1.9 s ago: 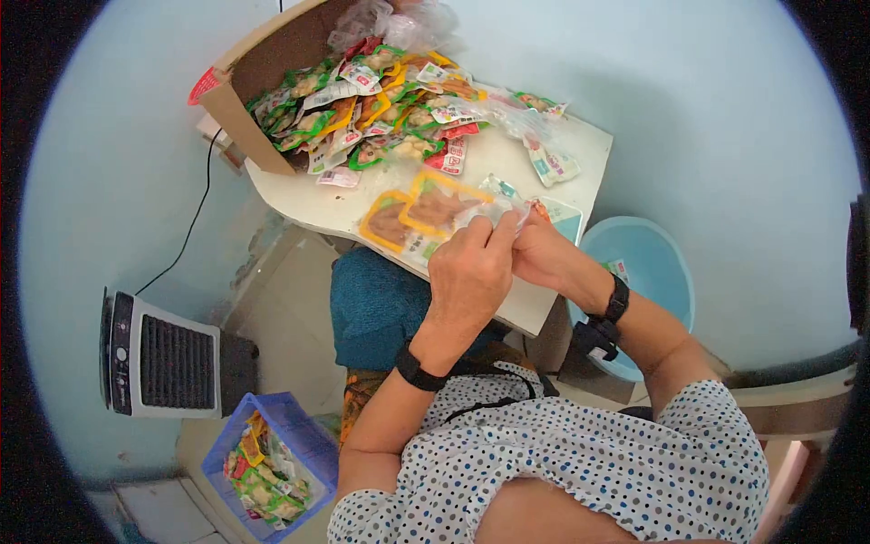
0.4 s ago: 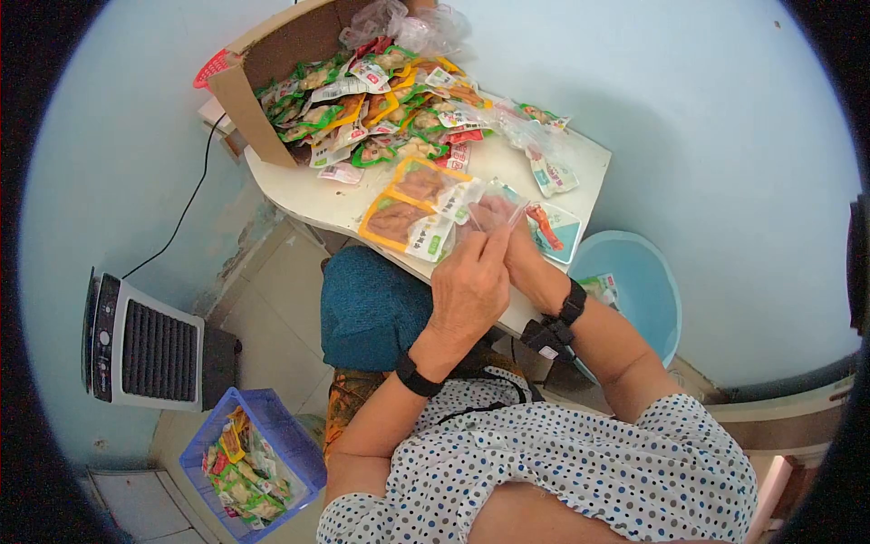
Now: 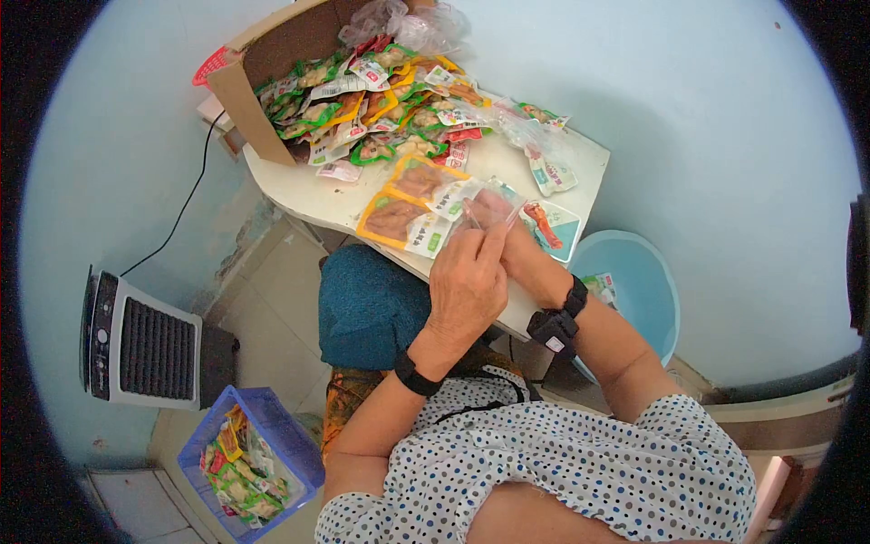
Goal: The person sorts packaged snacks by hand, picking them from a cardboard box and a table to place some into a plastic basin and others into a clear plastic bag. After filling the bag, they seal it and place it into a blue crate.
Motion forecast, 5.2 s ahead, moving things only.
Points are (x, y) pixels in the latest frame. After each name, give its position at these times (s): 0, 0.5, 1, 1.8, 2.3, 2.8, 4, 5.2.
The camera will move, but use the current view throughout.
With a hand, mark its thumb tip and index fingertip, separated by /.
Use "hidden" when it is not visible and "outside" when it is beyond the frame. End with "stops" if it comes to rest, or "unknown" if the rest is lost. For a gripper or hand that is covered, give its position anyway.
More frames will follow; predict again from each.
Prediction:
clear zip bag with yellow snack packets: (439, 215) (441, 221) (443, 218) (436, 212) (428, 212) (437, 228) (478, 236) (440, 227)
yellow snack packet: (454, 84) (454, 84) (454, 84) (445, 76) (447, 70) (542, 180) (528, 287) (439, 202)
left hand: (489, 260)/(501, 223) (489, 258)/(498, 224) (482, 255)/(491, 218) (486, 251)/(488, 229) (484, 256)/(488, 233) (475, 262)/(478, 244) (498, 259)/(501, 245) (495, 264)/(500, 244)
right hand: (466, 201)/(468, 213) (473, 203)/(478, 210) (481, 213)/(476, 216) (447, 89)/(460, 86) (461, 77)/(465, 75) (573, 175)/(566, 187) (551, 278)/(534, 267) (477, 212)/(473, 219)

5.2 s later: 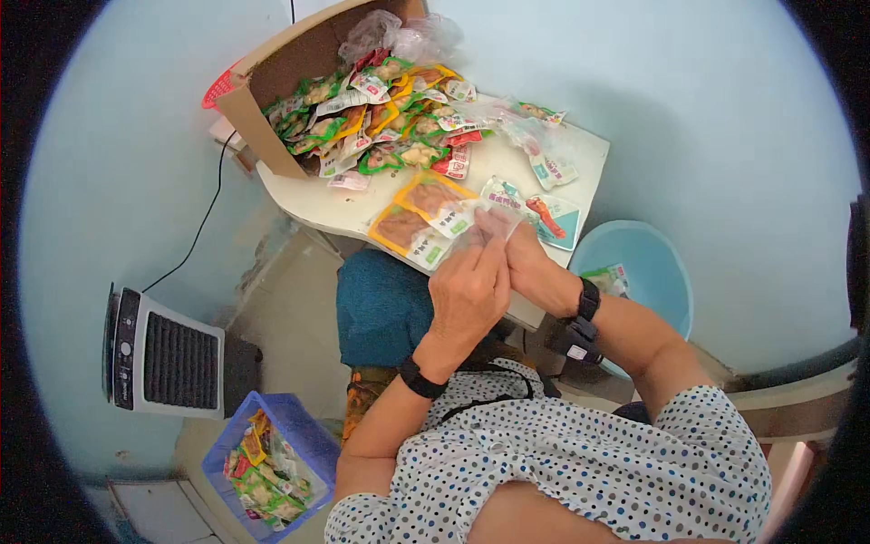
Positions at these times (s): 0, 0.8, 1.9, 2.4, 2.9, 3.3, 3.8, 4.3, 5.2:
clear zip bag with yellow snack packets: (444, 227) (445, 232) (444, 229) (442, 228) (418, 342) (426, 342) (431, 332) (432, 324) (451, 333)
yellow snack packet: (443, 204) (431, 199) (431, 203) (437, 206) (449, 352) (445, 345) (445, 325) (454, 320) hidden
left hand: (497, 258)/(500, 239) (497, 301)/(502, 278) (474, 303)/(471, 299) (448, 307)/(447, 303) (333, 366)/(333, 361) (352, 403)/(351, 398) (346, 384)/(349, 377) (366, 367)/(332, 340) (421, 324)/(416, 320)
right hand: (479, 210)/(476, 217) (511, 231)/(522, 224) (525, 228)/(500, 216) (511, 215)/(502, 207) (445, 279)/(450, 274) (440, 278)/(438, 295) (456, 272)/(451, 287) (442, 279)/(439, 289) (447, 306)/(441, 304)

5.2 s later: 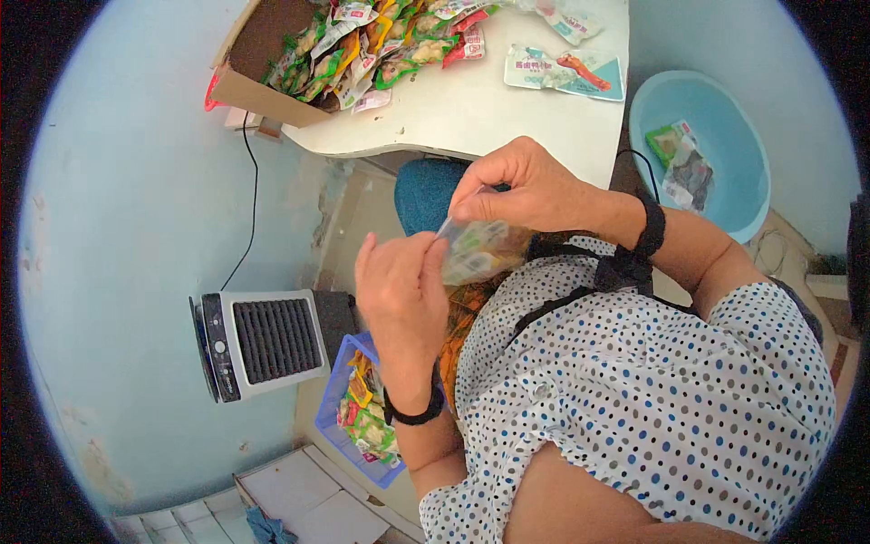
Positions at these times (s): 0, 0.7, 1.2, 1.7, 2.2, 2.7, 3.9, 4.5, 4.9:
clear zip bag with yellow snack packets: (476, 249) (454, 262) (445, 245) (448, 242) (456, 234) (465, 249) (469, 240) (466, 237) (523, 143)
yellow snack packet: hidden hidden (479, 240) (471, 240) (484, 232) hidden (480, 211) (488, 168) (499, 108)
left hand: (439, 245)/(430, 242) (376, 296)/(372, 300) (450, 291)/(389, 249) (438, 259)/(435, 261) (435, 258)/(431, 249) (439, 268)/(440, 265) (480, 260)/(463, 240) (472, 272)/(450, 254) (523, 220)/(528, 190)
right hand: (460, 217)/(457, 216) (457, 205)/(455, 209) (458, 182)/(458, 192) (468, 229)/(433, 176) (476, 219)/(467, 211) (494, 206)/(477, 213) (504, 223)/(485, 195) (486, 233)/(481, 229) (537, 158)/(501, 135)

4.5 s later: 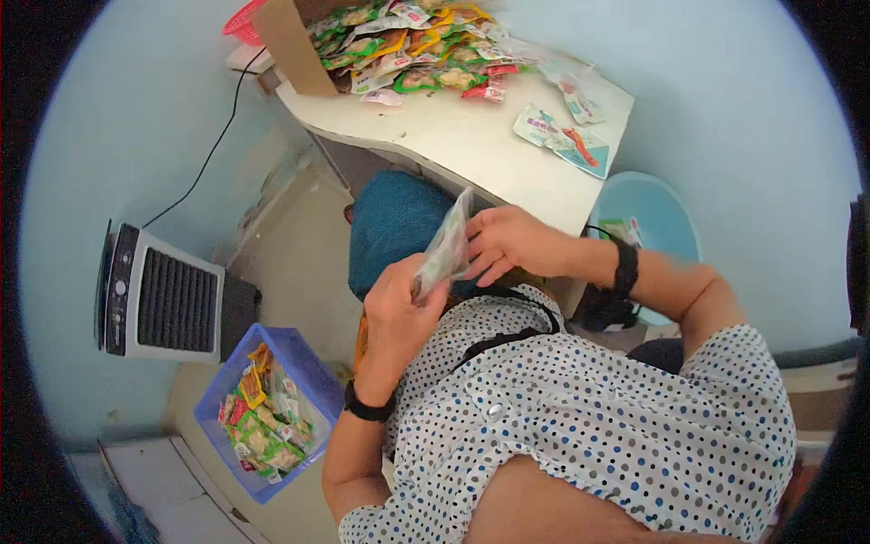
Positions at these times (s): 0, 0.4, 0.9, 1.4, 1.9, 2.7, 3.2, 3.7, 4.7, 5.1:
clear zip bag with yellow snack packets: (446, 248) (588, 174) (706, 214) (674, 242) (666, 258) (676, 257) (670, 258) (671, 257) (661, 264) (661, 256)
yellow snack packet: (516, 192) (593, 142) (715, 199) (686, 241) (677, 259) (682, 244) (677, 247) (681, 264) (670, 273) (671, 263)
left hand: (442, 284)/(427, 259) (538, 233)/(559, 206) (535, 253)/(551, 217) (561, 209)/(563, 185) (559, 202)/(562, 186) stops
right hand: (469, 249)/(458, 247) (567, 185)/(538, 159) (712, 214)/(706, 203) (677, 249)/(676, 236) (668, 272)/(667, 267) (685, 263)/(680, 255) (680, 267)/(677, 259) (661, 282)/(663, 280) (681, 284)/(661, 298) (669, 275)/(661, 276)

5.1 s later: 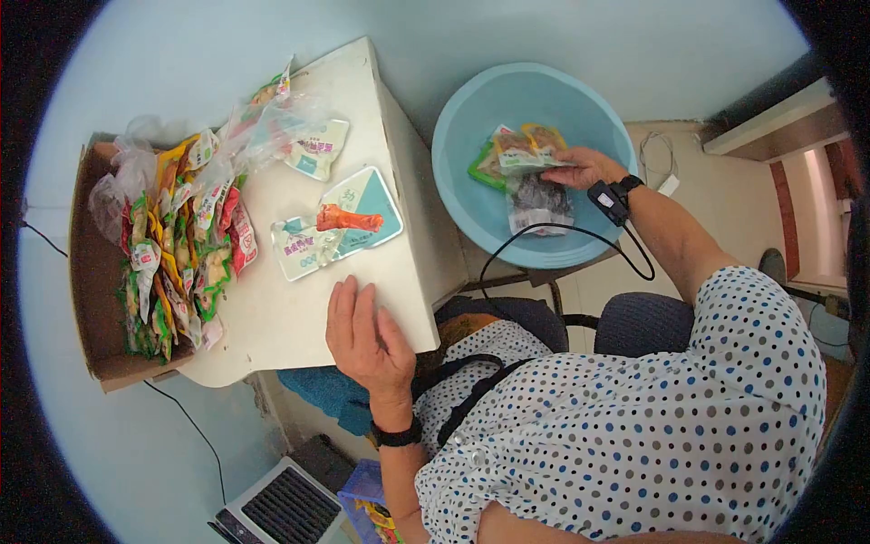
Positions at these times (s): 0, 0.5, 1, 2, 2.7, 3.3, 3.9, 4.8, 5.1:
clear zip bag with yellow snack packets: (530, 150) (557, 133) (552, 139) (557, 161) (549, 147) stops
yellow snack packet: (546, 144) (578, 134) (572, 135) hidden (563, 137) stops
empty clear zip bag: (272, 129) (272, 129) (272, 129) (272, 129) (272, 129) (188, 161) (309, 505) (327, 505) (307, 503)
teal and white snack packet: (337, 224) (337, 224) (337, 224) (337, 224) (307, 233) (304, 208) stops
left hand: (378, 311)/(366, 287) (380, 315)/(368, 290) (379, 318)/(368, 294) (375, 325)/(359, 306) (387, 323)/(368, 308) (322, 475)/(299, 467) outside/(314, 539) outside outside
right hand: (554, 153)/(547, 155) (571, 153)/(564, 146) (565, 156)/(562, 167) (525, 162)/(535, 153) (317, 227)/(323, 214) (198, 167)/(188, 149) outside/(251, 528) (265, 508)/(273, 500) (207, 493)/(211, 484)

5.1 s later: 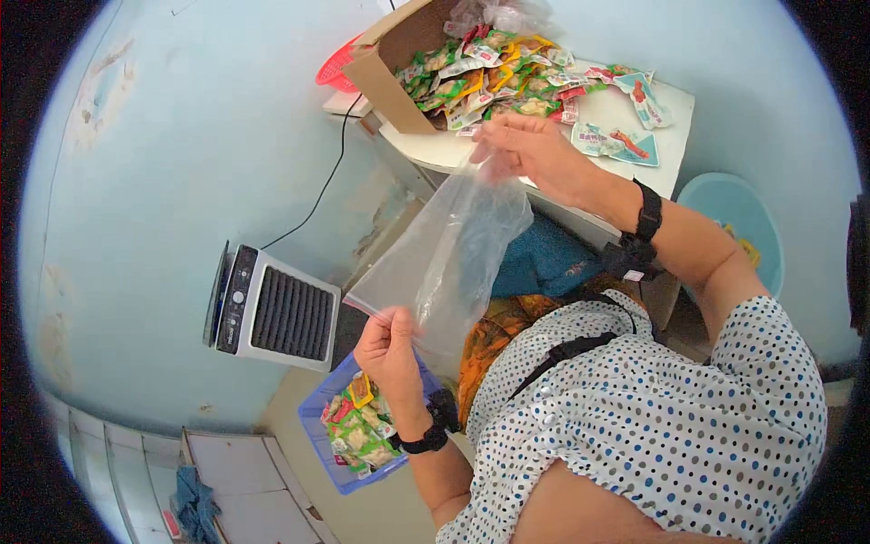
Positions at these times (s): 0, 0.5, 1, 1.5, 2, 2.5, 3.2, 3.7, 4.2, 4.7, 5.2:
empty clear zip bag: (446, 258) (429, 256) (414, 256) (437, 258) (441, 263) (454, 267) (477, 228) (493, 165) (501, 141) (508, 148) (504, 154)
left hand: (400, 311)/(406, 313) (379, 314)/(384, 317) (448, 283)/(443, 280) (478, 276)/(469, 266) (473, 283)/(465, 281) (487, 275)/(483, 274) (497, 242)/(497, 240) (497, 154)/(497, 147) (519, 139)/(520, 138) (548, 151)/(545, 147) (545, 161)/(544, 157)
right hand: (488, 131)/(476, 141) (509, 201)/(514, 202) (450, 282)/(451, 280) (467, 254)/(463, 269) (467, 273)/(468, 280) (485, 247)/(486, 266) (509, 231)/(508, 189) (544, 176)/(537, 160) (583, 82)/(577, 62) (578, 95)/(570, 79) (570, 91)/(567, 74)

